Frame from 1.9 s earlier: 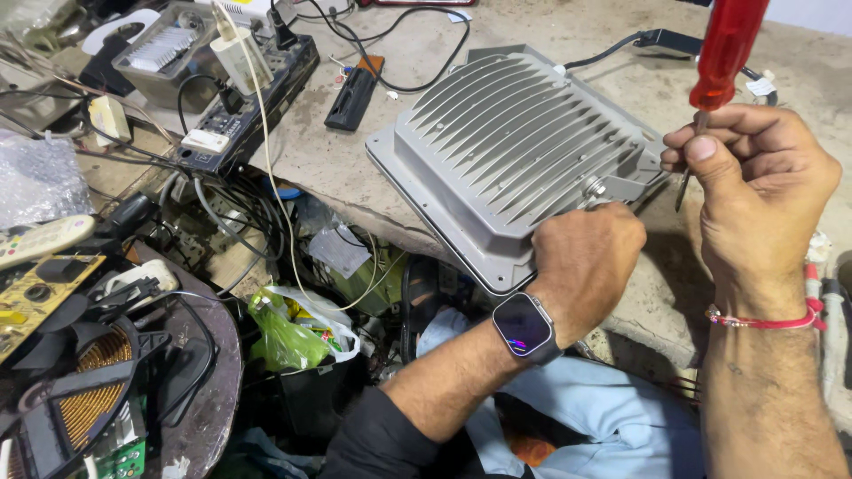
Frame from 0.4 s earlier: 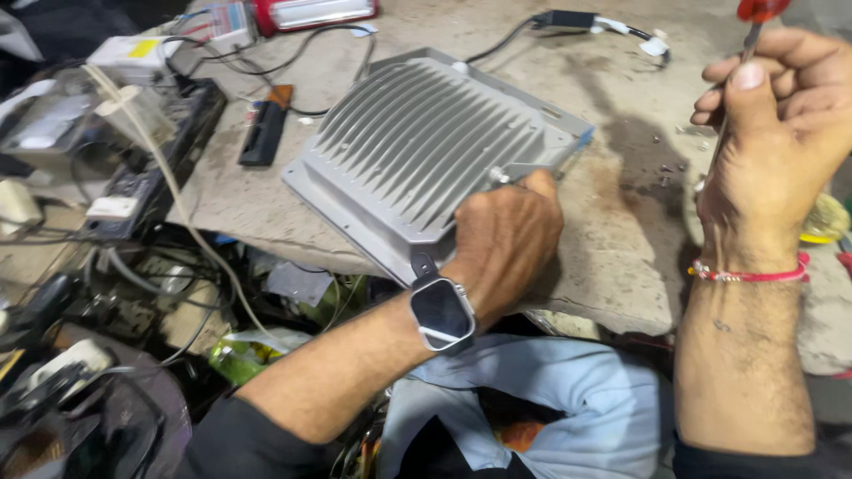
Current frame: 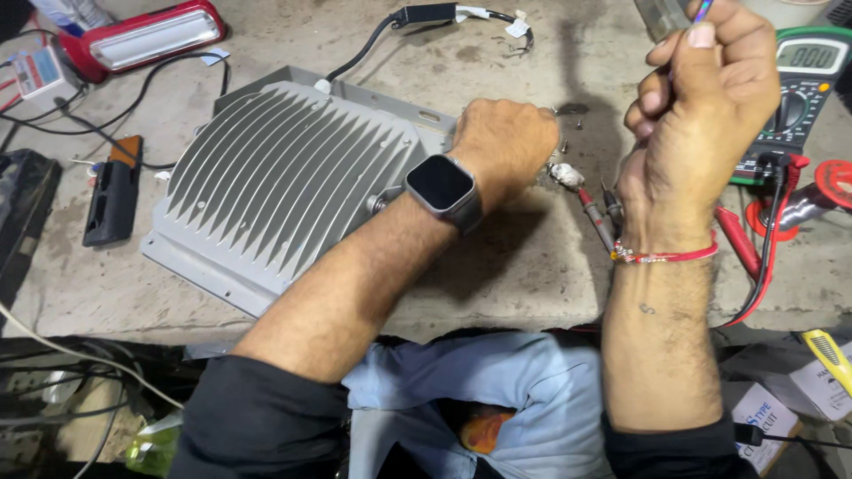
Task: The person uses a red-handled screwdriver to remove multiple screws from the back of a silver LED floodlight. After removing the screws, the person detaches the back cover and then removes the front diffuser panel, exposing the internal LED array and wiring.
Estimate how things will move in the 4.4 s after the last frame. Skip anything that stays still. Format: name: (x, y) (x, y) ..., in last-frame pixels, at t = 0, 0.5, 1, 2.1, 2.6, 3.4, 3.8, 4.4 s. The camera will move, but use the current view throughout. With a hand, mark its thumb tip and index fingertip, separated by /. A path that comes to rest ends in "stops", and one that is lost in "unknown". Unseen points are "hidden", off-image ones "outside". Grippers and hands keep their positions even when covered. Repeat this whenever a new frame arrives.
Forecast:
silver LED floodlight housing: (293, 193) (293, 193) (293, 193) (319, 192) (402, 168) (456, 157) stops
red-handled screwdriver: (703, 11) (768, 34) (613, 151) (350, 345) (541, 186) (506, 126) (410, 124) (398, 133)
left hand: (530, 140)/(531, 131) (551, 183)/(536, 119) (588, 116)/(589, 100) (201, 176)/(195, 197) (444, 327)/(354, 273) (358, 239)/(362, 216) (379, 211)/(375, 190) (371, 213)/(376, 201)
right hand: (699, 23)/(694, 28) (705, 50)/(726, 48) (578, 197)/(623, 177) (341, 383)/(356, 297) (549, 216)/(559, 176) (532, 80)/(519, 55) (441, 42)/(441, 9) (403, 66)/(403, 29)

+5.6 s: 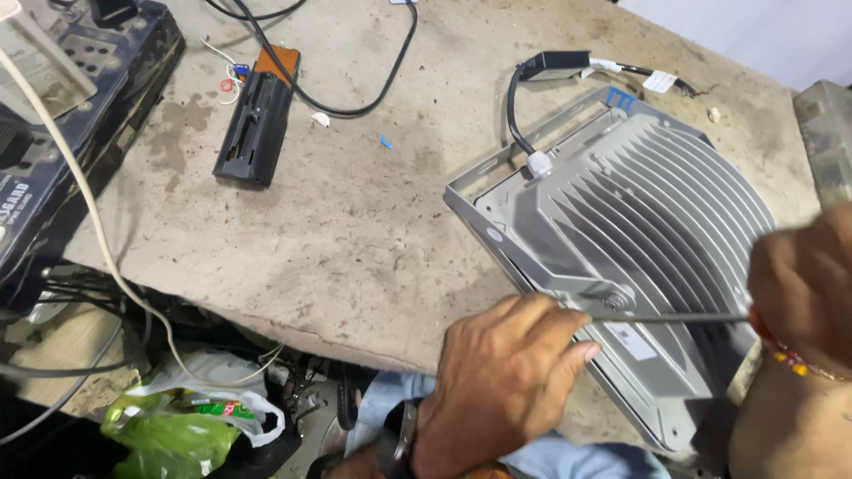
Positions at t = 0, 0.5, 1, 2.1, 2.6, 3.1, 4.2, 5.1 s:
red-handled screwdriver: (745, 319) (775, 331) (803, 343) (744, 249) (750, 273) (698, 265) (711, 264) outside
left hand: (595, 349)/(584, 321) (590, 327)/(569, 330) (590, 343)/(575, 324) (803, 313)/(823, 233) (781, 323)/(770, 252) (656, 318)/(659, 303) (656, 340)/(628, 281) (825, 337)/(842, 336)

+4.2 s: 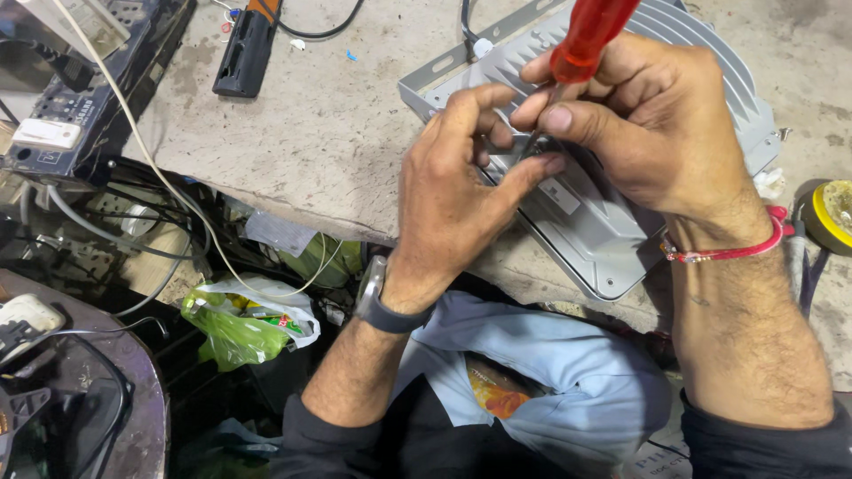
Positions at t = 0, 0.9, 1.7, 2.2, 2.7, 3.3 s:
silver LED floodlight housing: (606, 166) (606, 166) (599, 130) (593, 133) (600, 117) outside
red-handled screwdriver: (570, 69) outside hidden hidden hidden hidden
left hand: (550, 166)/(508, 106) (741, 150)/(757, 143) (597, 138)/(552, 121) (549, 169)/(486, 141) (592, 101)/(523, 77) outside
right hand: (547, 113)/(542, 81) outside unknown

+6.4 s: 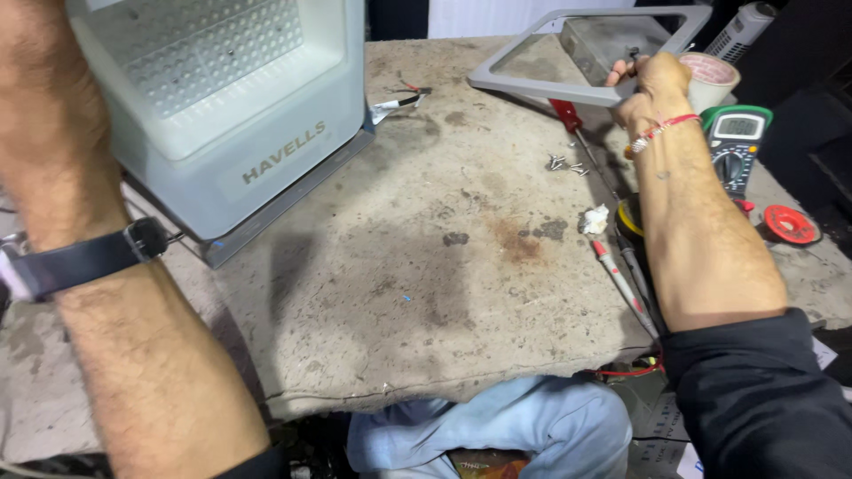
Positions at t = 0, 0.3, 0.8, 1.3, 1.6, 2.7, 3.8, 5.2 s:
silver LED floodlight housing: (226, 93) (243, 98) (250, 83) (297, 140) (337, 159) (374, 207) stops
red-handled screwdriver: (580, 136) (580, 136) (580, 136) hidden hidden (575, 132) (633, 245) (638, 308)
grey square cover frame: (592, 53) (575, 77) stops
Havells glass diffuser panel: (233, 93) (250, 91) (248, 76) (296, 134) (334, 153) (372, 203) stops
left hand: outside (59, 4)/(41, 1) (81, 76)/(88, 27) (68, 62)/(125, 72) (186, 102)/(200, 125) (219, 150)/(205, 167) (500, 242)/(501, 224) (456, 120)/(413, 81)
right hand: (643, 42)/(642, 39) (658, 48)/(691, 39) (340, 17)/outside (347, 51)/(395, 81) (379, 81)/(421, 112) (603, 170)/(616, 124) (694, 211)/(748, 174) (690, 356)/(637, 307)

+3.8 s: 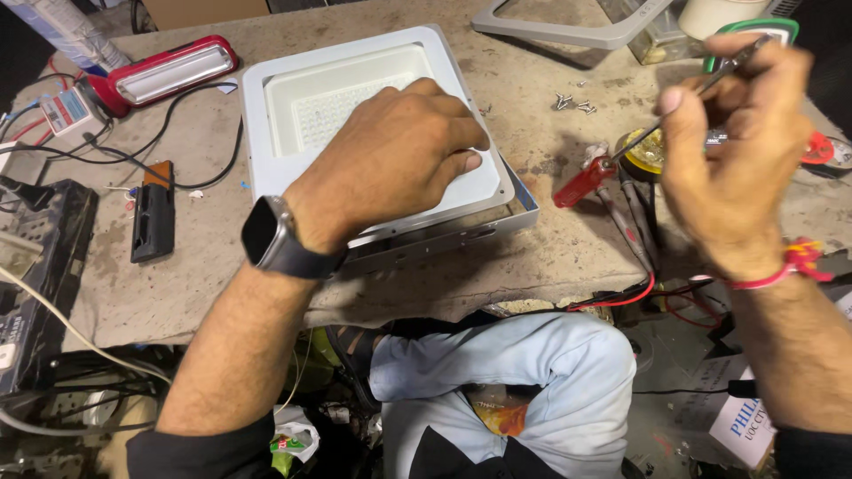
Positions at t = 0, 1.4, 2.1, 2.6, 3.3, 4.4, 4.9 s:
red-handled screwdriver: (612, 162) (628, 233) (625, 229) (612, 249) (605, 234) (595, 250) (583, 172)
left hand: (474, 161)/(477, 145) (454, 58)/(414, 23) (456, 67)/(404, 32) (495, 113)/(463, 28) (480, 234)/(487, 178) (490, 232)/(489, 198) (501, 213)/(509, 194)
right hand: (671, 119)/(725, 72) (686, 283)/(628, 232) (670, 272)/(626, 227) (648, 294)/(614, 243) (659, 285)/(603, 224) (657, 296)/(616, 256) (603, 183)/(601, 155)

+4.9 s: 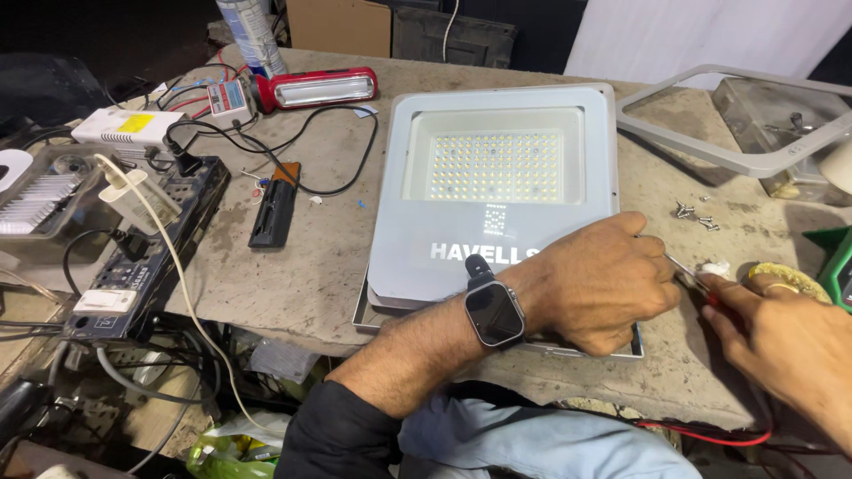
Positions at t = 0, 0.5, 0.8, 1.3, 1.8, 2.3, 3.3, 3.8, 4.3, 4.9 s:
silver LED floodlight housing: (495, 206) (495, 206) (495, 206) (495, 206) (495, 206) (495, 206) (495, 206) (495, 206) (495, 206) (508, 222)
red-handled screwdriver: (712, 299) (673, 309) stops
Havells glass diffuser panel: (495, 202) (495, 202) (499, 203) (505, 205) (498, 185) (502, 167) (660, 108) (668, 66) (676, 20) outside
left hand: (625, 319)/(639, 303) (638, 310)/(639, 296) (631, 318)/(636, 306) (453, 264)/(367, 185) (438, 269)/(363, 203) (334, 205)/(337, 171) unknown
right hand: (718, 313)/(720, 282) (598, 155)/(622, 181) (592, 198)/(627, 193) (594, 260)/(615, 218) (597, 230)/(627, 209) (620, 196)/(606, 176) (777, 186)/(787, 151) unknown

